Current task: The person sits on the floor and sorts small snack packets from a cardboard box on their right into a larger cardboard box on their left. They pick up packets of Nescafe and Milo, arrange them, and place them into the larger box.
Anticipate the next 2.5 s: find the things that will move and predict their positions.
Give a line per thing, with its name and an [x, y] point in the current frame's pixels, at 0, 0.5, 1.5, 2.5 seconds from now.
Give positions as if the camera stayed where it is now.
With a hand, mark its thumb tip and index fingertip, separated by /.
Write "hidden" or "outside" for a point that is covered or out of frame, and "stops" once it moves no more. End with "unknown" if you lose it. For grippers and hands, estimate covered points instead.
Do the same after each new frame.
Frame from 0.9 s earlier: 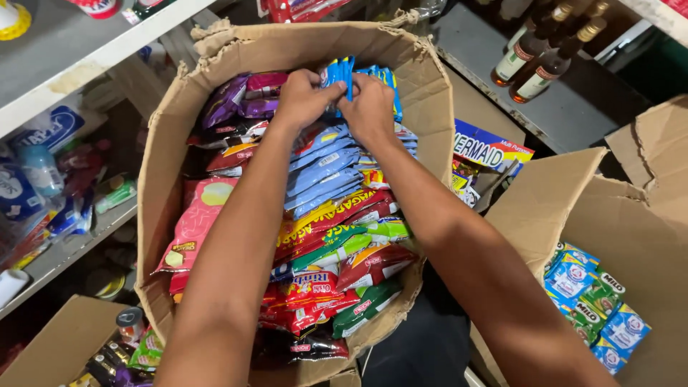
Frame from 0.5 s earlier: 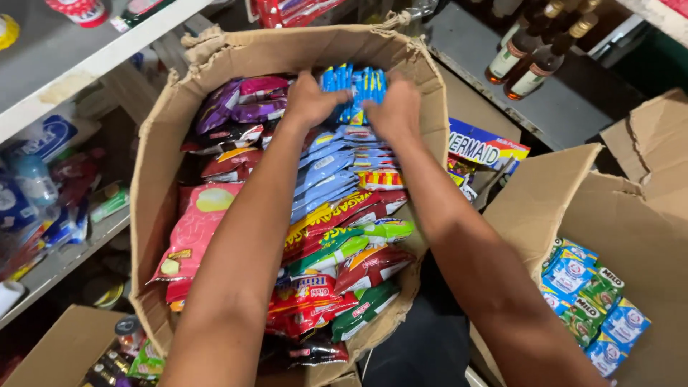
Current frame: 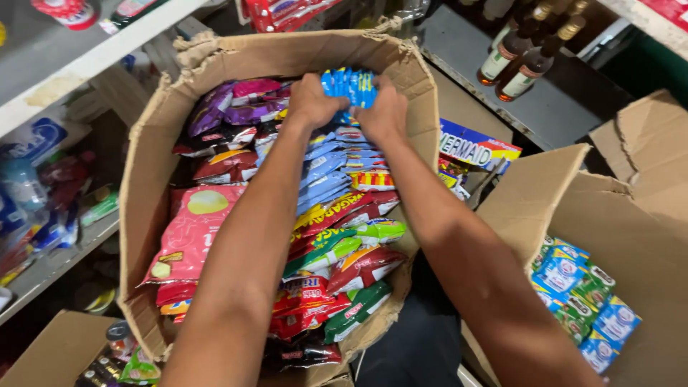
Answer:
bunch of blue sachets: [348, 88] [345, 92] [323, 136] [323, 136]
large cardboard box of snack packets: [279, 210] [279, 210] [266, 218] [263, 216]
left hand: [347, 102]/[329, 95] [334, 92]/[293, 68] [104, 136]/[90, 148] [108, 149]/[90, 158]
right hand: [352, 110]/[372, 83] [357, 123]/[363, 105] [398, 165]/[407, 155] [399, 161]/[413, 156]

